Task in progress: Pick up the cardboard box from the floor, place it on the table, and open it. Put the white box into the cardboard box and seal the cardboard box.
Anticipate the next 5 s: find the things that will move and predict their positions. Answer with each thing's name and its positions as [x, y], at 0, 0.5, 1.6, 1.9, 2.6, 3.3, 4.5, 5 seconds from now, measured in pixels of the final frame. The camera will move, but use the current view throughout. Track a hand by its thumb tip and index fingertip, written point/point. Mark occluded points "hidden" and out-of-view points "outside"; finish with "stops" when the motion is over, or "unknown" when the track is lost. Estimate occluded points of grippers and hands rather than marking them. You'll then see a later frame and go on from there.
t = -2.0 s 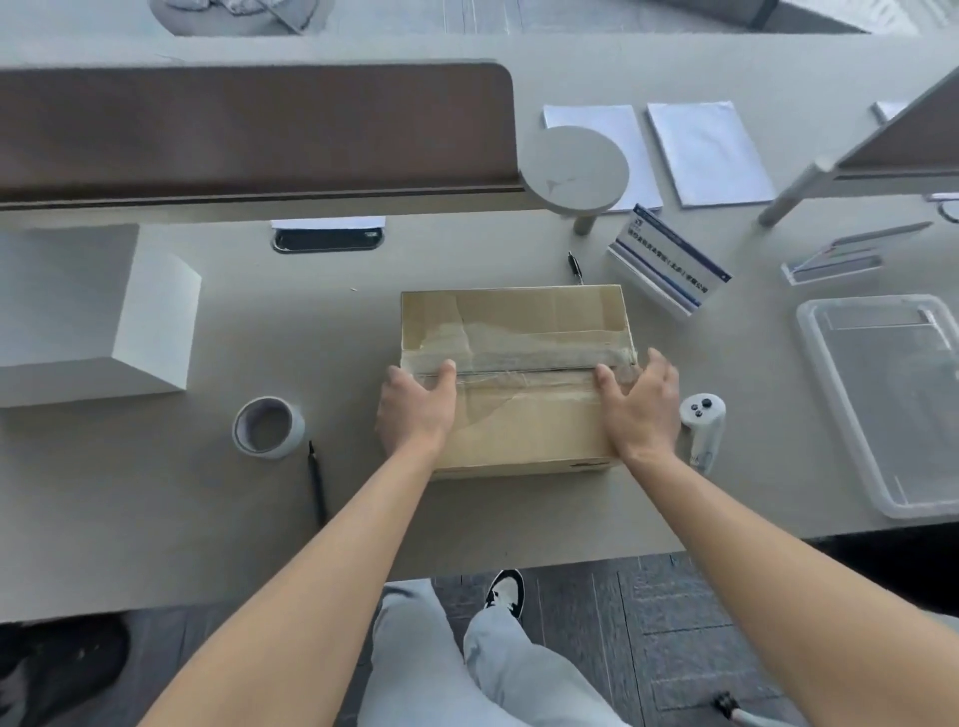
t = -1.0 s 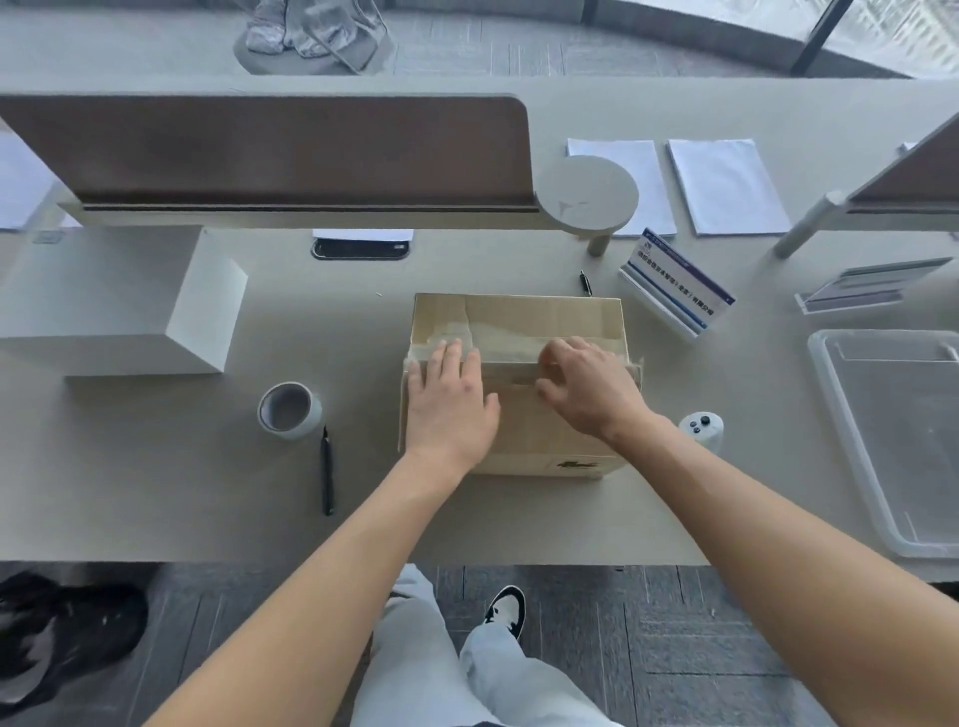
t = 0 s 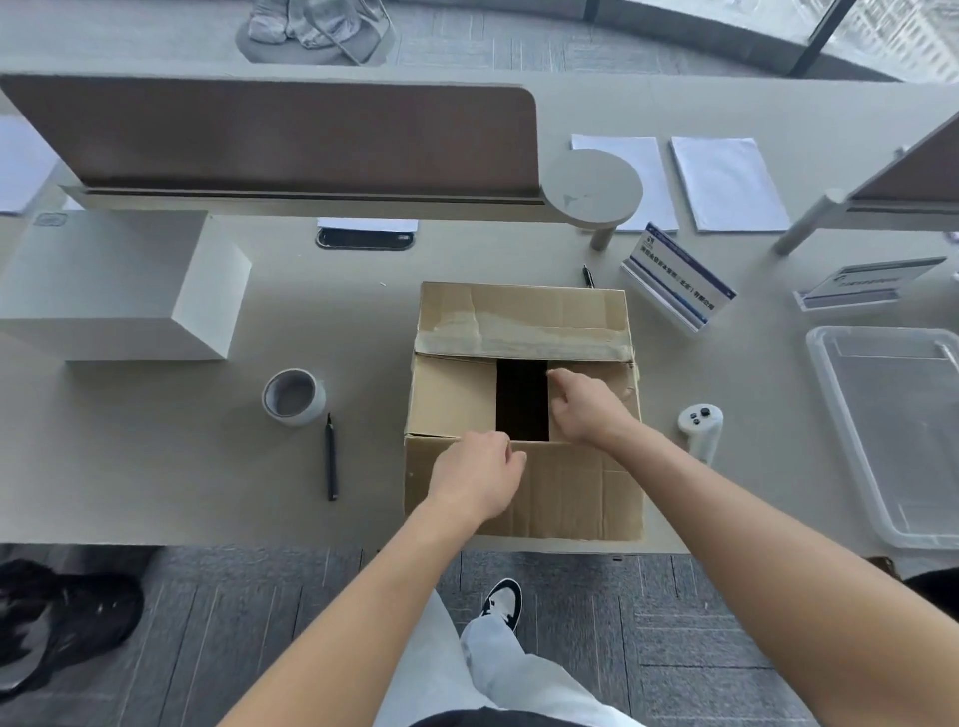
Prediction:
brown cardboard box: [523, 402] [526, 392] [521, 378] [525, 375] [518, 375] [521, 373] [543, 359] [543, 359]
left hand: [519, 447]/[503, 468] [514, 386]/[507, 364] [475, 348]/[447, 317] [402, 371]/[385, 330] [453, 400]/[409, 348] [460, 403]/[413, 347] [311, 353]/[268, 327] [102, 316]/[73, 311]
right hand: [563, 400]/[553, 373] [586, 335]/[582, 299] [530, 343]/[574, 271] [531, 379]/[529, 333] [564, 364]/[562, 322] [609, 384]/[644, 335] [399, 321]/[432, 305] [194, 284]/[244, 271]

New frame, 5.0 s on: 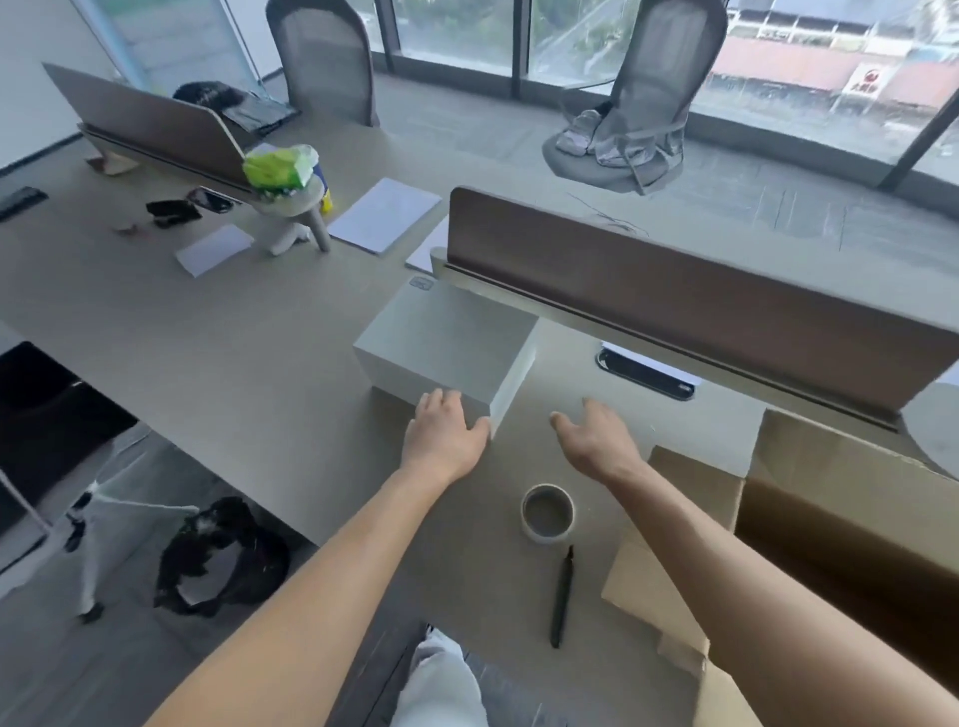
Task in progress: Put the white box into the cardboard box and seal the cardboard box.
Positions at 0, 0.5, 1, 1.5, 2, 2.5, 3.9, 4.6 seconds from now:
white box: [447, 349] [455, 351] [462, 357] [465, 371] [583, 345] [858, 498] [810, 606] [786, 605]
left hand: [483, 414]/[453, 393] [416, 320]/[378, 302] [428, 319]/[387, 315] [424, 330]/[390, 329] [530, 293]/[494, 291] [827, 430]/[752, 410] [822, 620]/[765, 592] [786, 626]/[738, 582]
right hand: [556, 411]/[586, 405] [480, 344]/[517, 349] [481, 333]/[509, 353] [493, 348]/[507, 380] [633, 325]/[654, 372] outside outside outside

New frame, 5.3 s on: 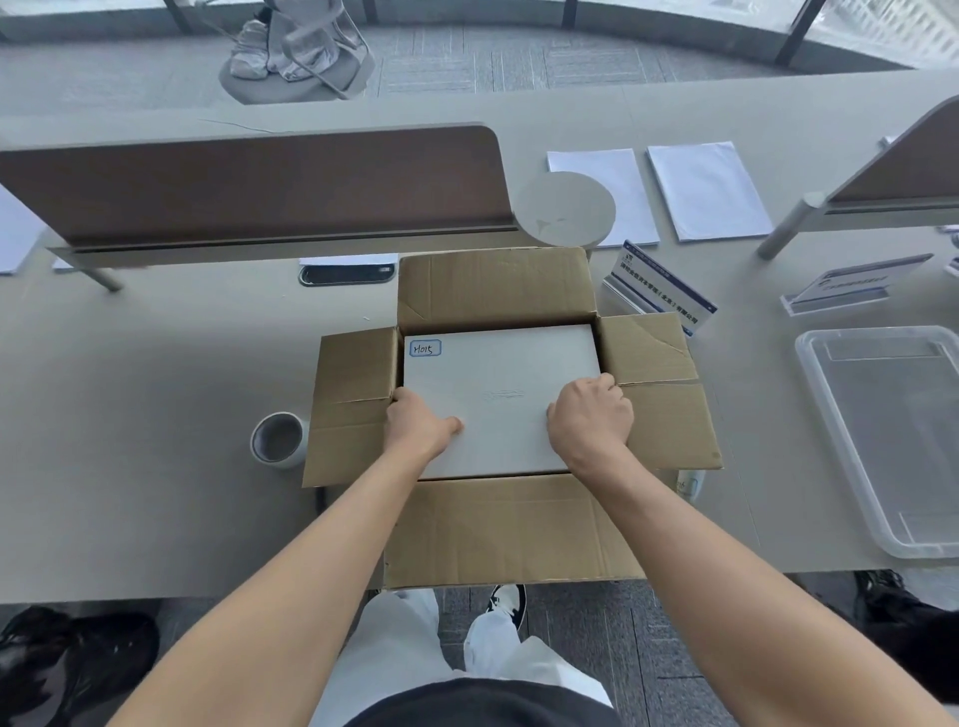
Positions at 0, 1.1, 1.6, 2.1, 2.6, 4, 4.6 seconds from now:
left hand: [461, 422]/[409, 403] [526, 425]/[523, 397] [561, 433]/[568, 386] [557, 433]/[566, 396] [415, 399]/[400, 377] [497, 420]/[471, 391] [490, 429]/[468, 398]
right hand: [565, 402]/[592, 393] [617, 400]/[633, 385] [685, 376]/[700, 374] [658, 359]/[663, 334] [498, 409]/[537, 365] [564, 446]/[563, 408] [620, 505]/[652, 486]

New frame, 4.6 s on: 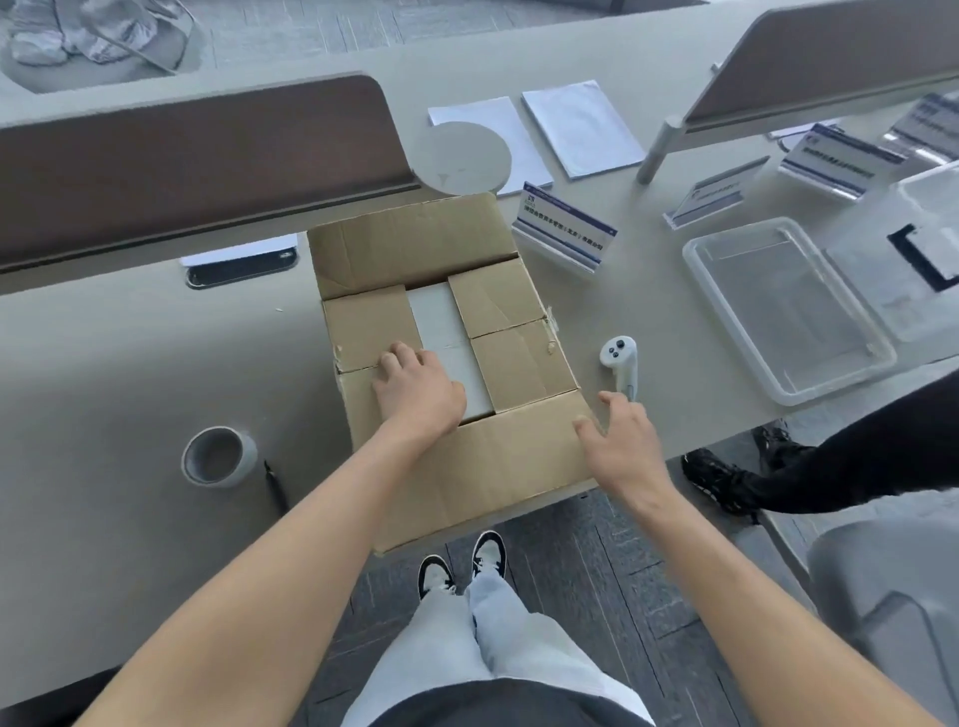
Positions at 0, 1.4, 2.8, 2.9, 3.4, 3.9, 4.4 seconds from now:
brown cardboard box: [453, 372] [446, 343] [449, 357] [448, 356] [447, 354] [447, 353] [455, 350]
left hand: [446, 381]/[415, 358] [496, 379]/[478, 363] [487, 380]/[439, 335] [489, 385]/[439, 340] [487, 385]/[427, 335] [469, 380]/[401, 343] [403, 392]/[359, 351]
right hand: [580, 414]/[603, 392] [541, 269]/[544, 257] [518, 342]/[522, 299] [518, 344]/[522, 298] [497, 343]/[500, 302] [490, 348]/[500, 303] [459, 365]/[443, 328]

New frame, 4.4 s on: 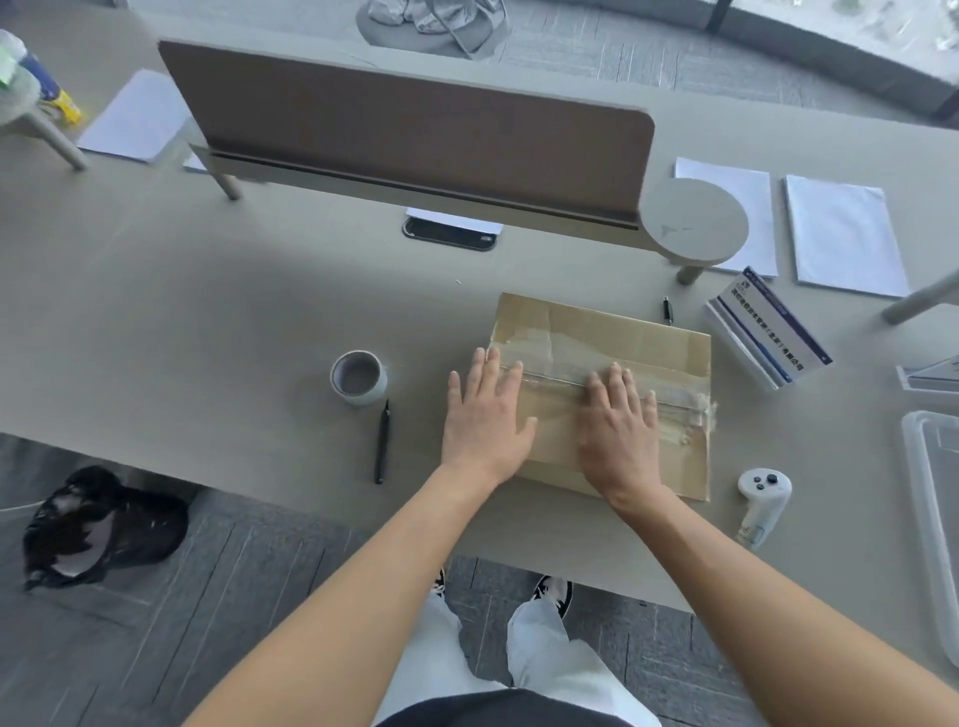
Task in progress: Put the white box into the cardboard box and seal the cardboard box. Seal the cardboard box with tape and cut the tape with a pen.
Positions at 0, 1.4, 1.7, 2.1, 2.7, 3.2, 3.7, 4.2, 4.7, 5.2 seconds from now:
roll of clear tape: [358, 378] [391, 330] [473, 341] [630, 391] [685, 458] [612, 449] [593, 393] [561, 364] stops
left hand: [534, 411]/[515, 355] [384, 348]/[381, 358] [464, 361]/[452, 369] [618, 403]/[616, 416] [720, 498]/[704, 461] [683, 460]/[626, 429] [623, 426]/[592, 390] [597, 393]/[564, 357] [592, 386]/[570, 355] [587, 391]/[564, 361]
right hand: [595, 413]/[598, 371] [473, 379]/[494, 344] [541, 354]/[531, 326] [670, 393]/[669, 380] [727, 456]/[726, 461] [721, 436]/[719, 442] [746, 425]/[740, 426] [738, 409]/[738, 404] [731, 417]/[737, 413] [724, 421]/[729, 417]

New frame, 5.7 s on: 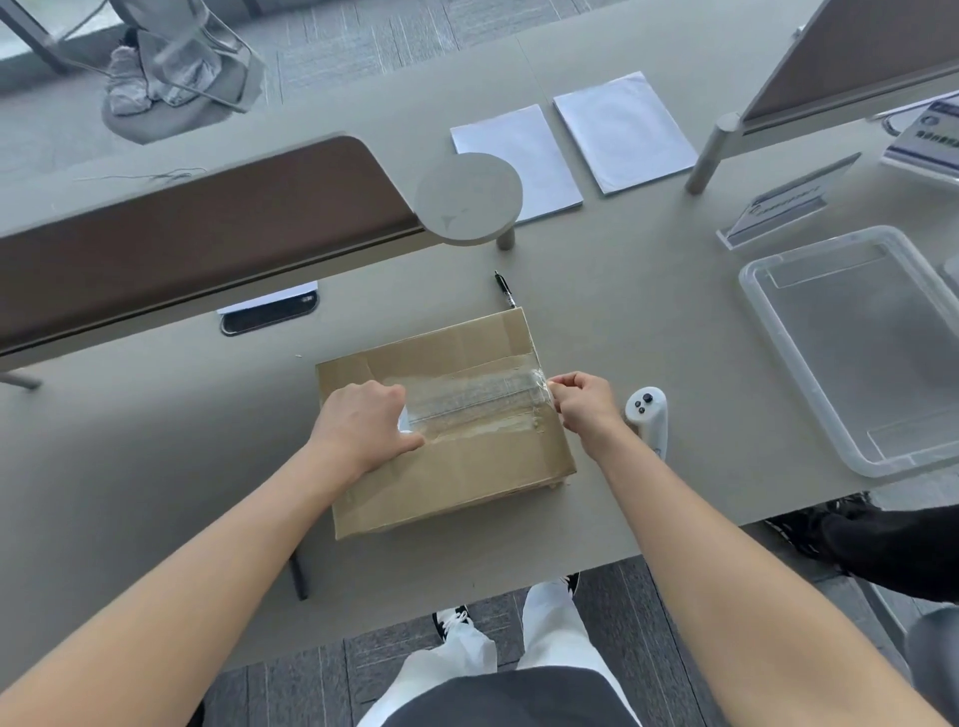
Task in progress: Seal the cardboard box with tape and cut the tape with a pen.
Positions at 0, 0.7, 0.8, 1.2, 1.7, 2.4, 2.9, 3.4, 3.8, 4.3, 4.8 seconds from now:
roll of clear tape: [393, 423] [396, 425] [394, 422] [382, 424] [381, 423] [374, 428] [281, 459] [295, 459] stops
left hand: [422, 429]/[387, 416] [424, 431]/[392, 417] [423, 432]/[399, 409] [396, 438]/[364, 425] [393, 431]/[365, 419] [377, 424]/[360, 413] [291, 458]/[263, 447] [305, 466]/[278, 454] stops
right hand: [546, 390]/[548, 390] [539, 381]/[540, 411] [539, 383]/[536, 404] [538, 403]/[536, 389] [476, 426]/[488, 402] [473, 435]/[484, 387] [474, 434]/[484, 386] [462, 430]/[473, 387] [441, 452]/[446, 397] [330, 458]/[379, 406] [304, 477]/[334, 424]

